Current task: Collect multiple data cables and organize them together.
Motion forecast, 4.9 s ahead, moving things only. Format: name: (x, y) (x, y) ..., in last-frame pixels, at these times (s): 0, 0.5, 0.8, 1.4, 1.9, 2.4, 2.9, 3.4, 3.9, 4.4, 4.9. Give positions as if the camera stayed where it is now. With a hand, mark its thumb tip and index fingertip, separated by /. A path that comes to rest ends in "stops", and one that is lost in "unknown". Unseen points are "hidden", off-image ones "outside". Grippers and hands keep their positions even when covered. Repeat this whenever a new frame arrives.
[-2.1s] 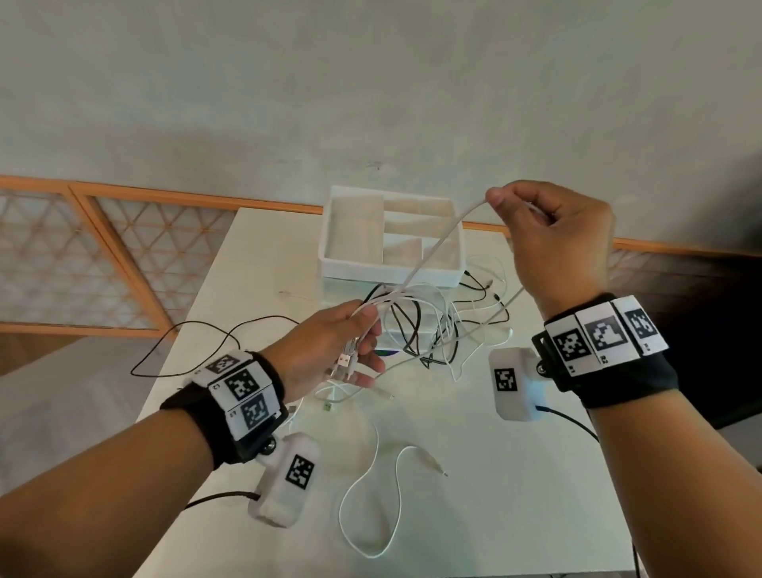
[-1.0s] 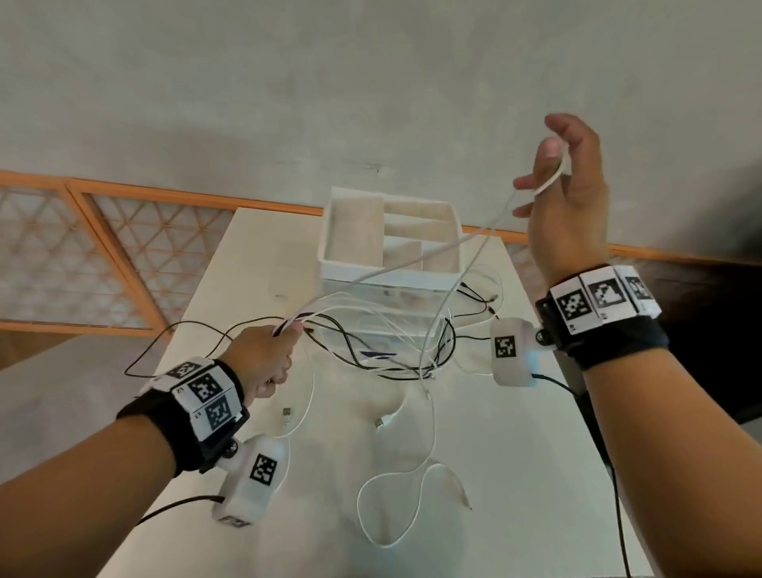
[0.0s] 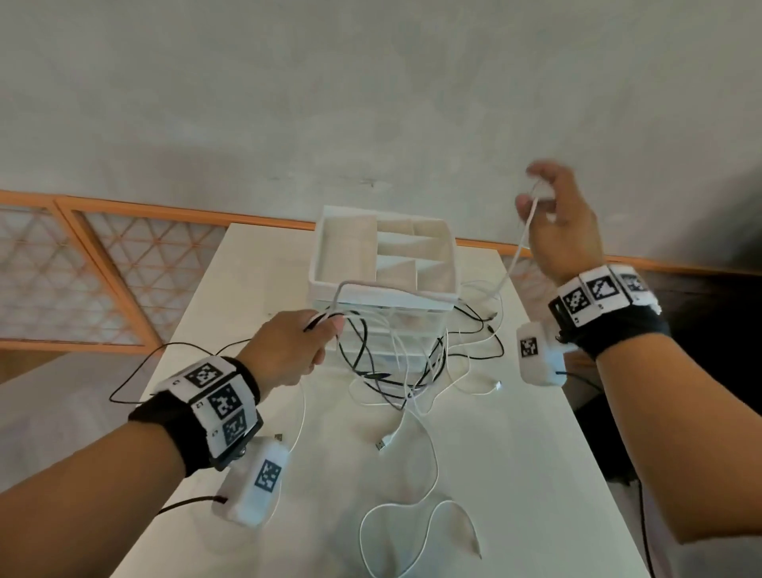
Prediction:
bundle of black and white cables: (387, 346) (399, 331) (398, 354) (385, 371) (386, 382) (390, 374) (392, 358) (383, 382) (390, 389) (394, 385) (363, 385)
white data cable: (393, 504) (393, 504) (393, 504) (376, 512) (378, 534) outside (457, 521) (490, 363) (524, 314) (494, 382) hidden
left hand: (340, 316)/(328, 344) (398, 326)/(377, 350) (354, 392)/(318, 409) (323, 370)/(311, 398) (318, 380)/(307, 401) (359, 376)/(357, 410) (355, 343)/(327, 352) (321, 352)/(296, 361) (322, 364)/(299, 378) (334, 354)/(306, 376) (366, 394)/(344, 404)
right hand: (526, 198)/(529, 171) (388, 366)/(390, 308) (447, 344)/(449, 336) (401, 452)/(387, 444) (402, 478)/(391, 470) (344, 425)/(336, 437) (461, 410)/(467, 436) (511, 347)/(514, 360) (539, 265)/(535, 288) (494, 331)/(488, 314) (348, 408)/(340, 380)

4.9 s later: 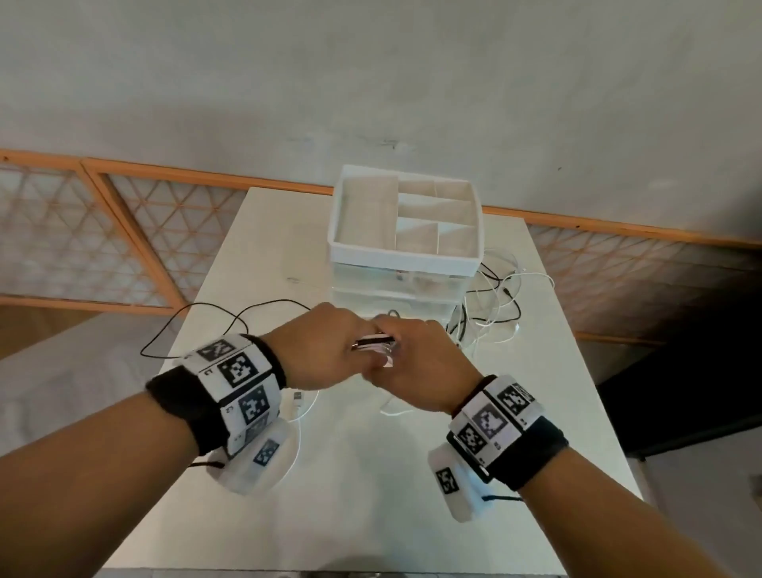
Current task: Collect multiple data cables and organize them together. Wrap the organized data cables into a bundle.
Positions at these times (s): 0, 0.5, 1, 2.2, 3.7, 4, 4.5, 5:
bundle of black and white cables: (381, 346) (370, 391) (344, 388) (411, 373) (415, 305) (398, 346) (400, 353) (437, 348)
white data cable: (301, 420) (301, 420) (301, 420) (252, 427) (450, 447) (511, 449) hidden hidden
left hand: (384, 355)/(361, 363) (317, 401)/(299, 406) (313, 387)/(299, 393) (293, 473)/(295, 465) (361, 226)/(327, 282) (315, 248)/(287, 300) (299, 246)/(293, 297) (359, 357)/(347, 381)
right hand: (366, 367)/(358, 340) (410, 406)/(398, 349) (357, 412)/(357, 343) (392, 373)/(385, 397) (493, 353)/(518, 336) (527, 321)/(523, 322) (512, 349)/(505, 322) (328, 388)/(318, 329)

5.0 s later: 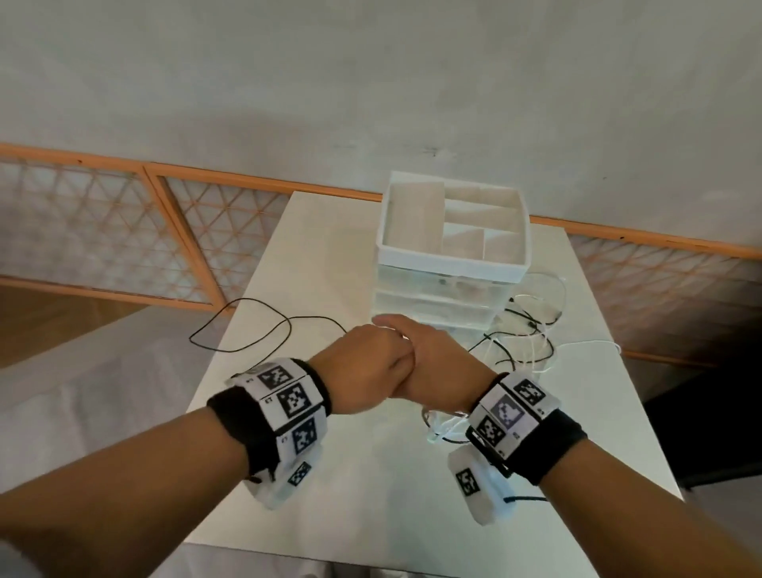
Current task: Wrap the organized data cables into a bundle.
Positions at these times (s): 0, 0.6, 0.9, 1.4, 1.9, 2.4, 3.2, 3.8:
bundle of black and white cables: (488, 352) (394, 355) (409, 356) (426, 315) (466, 330) (490, 295) (477, 308) (451, 352)
black data cable: (256, 300) (251, 298) (251, 301) (384, 433) (428, 495) (472, 450) hidden hidden
left hand: (410, 356)/(398, 379) (252, 376)/(246, 366) (257, 389)/(248, 384) (365, 364)/(387, 382) (364, 276)/(370, 258) (487, 231)/(437, 285) (377, 252)/(345, 292) (458, 315)/(430, 341)
right hand: (379, 384)/(369, 327) (370, 359)/(371, 373) (386, 360)/(383, 371) (403, 311)/(397, 324) (433, 345)/(436, 351) (490, 348)/(480, 352) (584, 240)/(591, 232) (439, 379)/(435, 312)

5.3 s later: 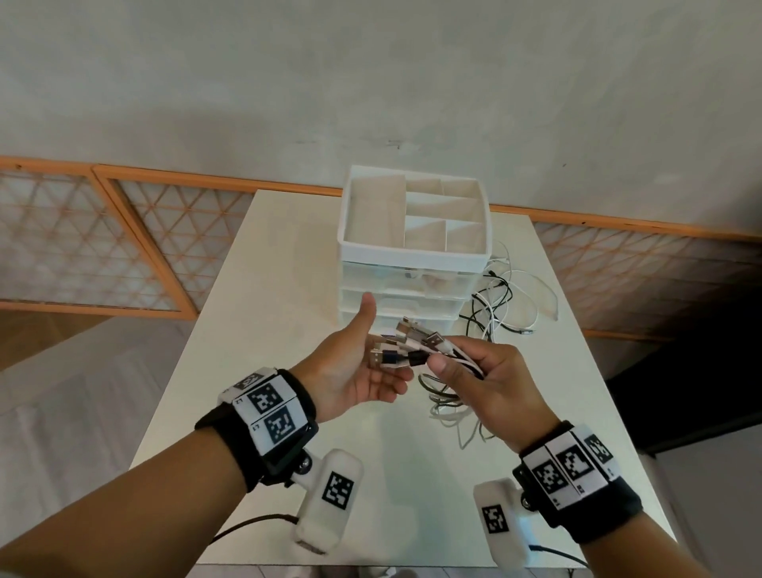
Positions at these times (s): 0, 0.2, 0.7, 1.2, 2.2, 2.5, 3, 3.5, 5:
bundle of black and white cables: (446, 352) (439, 358) (411, 355) (414, 352) (411, 361) (400, 373) (406, 344) (407, 357) (413, 349)
left hand: (374, 292)/(416, 360) (397, 282)/(423, 353) (382, 283)/(412, 343) (383, 287)/(393, 337) (397, 315)/(399, 336) (409, 314)/(391, 297) (389, 292)/(361, 346) (403, 325)/(378, 363) (381, 265)/(351, 307)
right hand: (434, 358)/(421, 346) (427, 365)/(411, 356) (406, 361)/(389, 330) (395, 352)/(387, 339) (397, 388)/(395, 376) (393, 380)/(410, 393) (422, 364)/(427, 353) (402, 365)/(405, 354) (423, 309)/(423, 282)

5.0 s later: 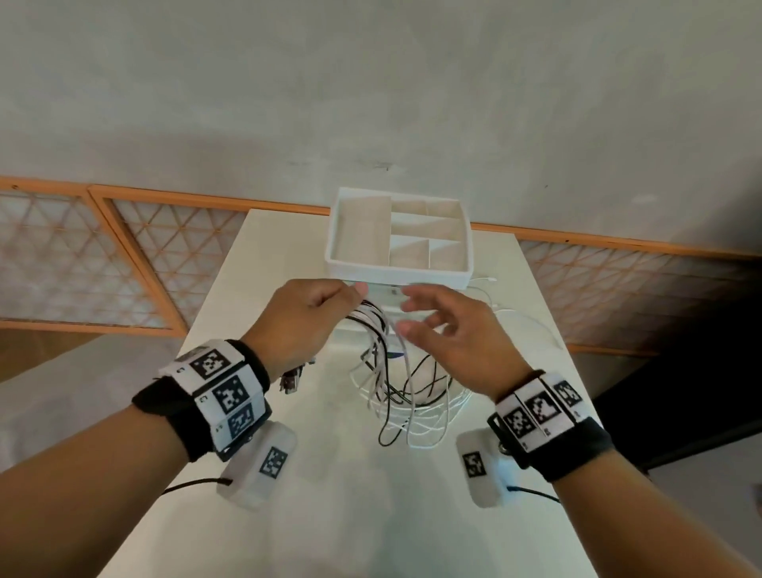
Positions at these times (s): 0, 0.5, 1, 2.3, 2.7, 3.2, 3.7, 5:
bundle of black and white cables: (393, 364) (385, 360) (411, 311) (378, 296) (381, 308) (376, 308) (393, 318) (385, 300)
left hand: (363, 282)/(333, 323) (380, 341)/(347, 356) (354, 330)/(326, 360) (328, 246)/(330, 279) (359, 249)/(329, 289) (361, 263)/(349, 296) (316, 244)/(308, 278) (309, 339)/(326, 378)
right hand: (403, 325)/(404, 299) (377, 348)/(382, 360) (504, 264)/(506, 255) (396, 341)/(408, 347) (377, 331)/(403, 282) (376, 311)/(387, 319) (536, 294)/(523, 301) (436, 249)/(433, 275)

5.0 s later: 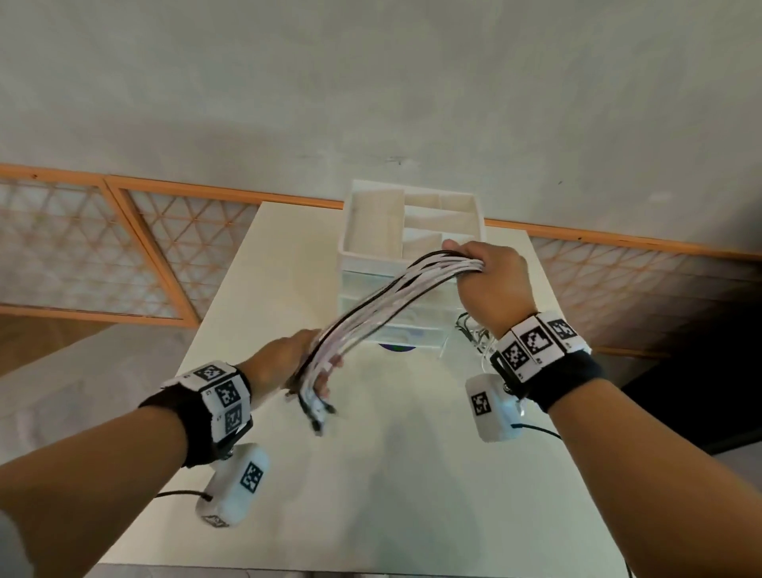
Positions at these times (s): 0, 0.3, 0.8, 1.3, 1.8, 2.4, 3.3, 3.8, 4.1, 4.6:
bundle of black and white cables: (399, 292) (397, 306) (446, 271) (405, 283) (407, 298) (408, 307) (366, 293) (369, 301) (388, 335) (375, 333)
left hand: (322, 329)/(338, 368) (408, 234)/(432, 306) (442, 252)/(422, 290) (353, 207)/(338, 245) (326, 238)/(313, 279) (325, 244)/(307, 286) (292, 180)/(282, 229) (282, 201)/(284, 246) (334, 260)/(312, 299) (298, 238)/(283, 278)
right hand: (450, 242)/(447, 268) (418, 282)/(421, 272) (435, 276)/(462, 276) (467, 295)/(476, 290) (539, 266)/(525, 249) (537, 294)/(518, 274) (514, 289)/(501, 339) (540, 296)/(522, 287) (555, 217)/(530, 205) (552, 256)/(538, 244)

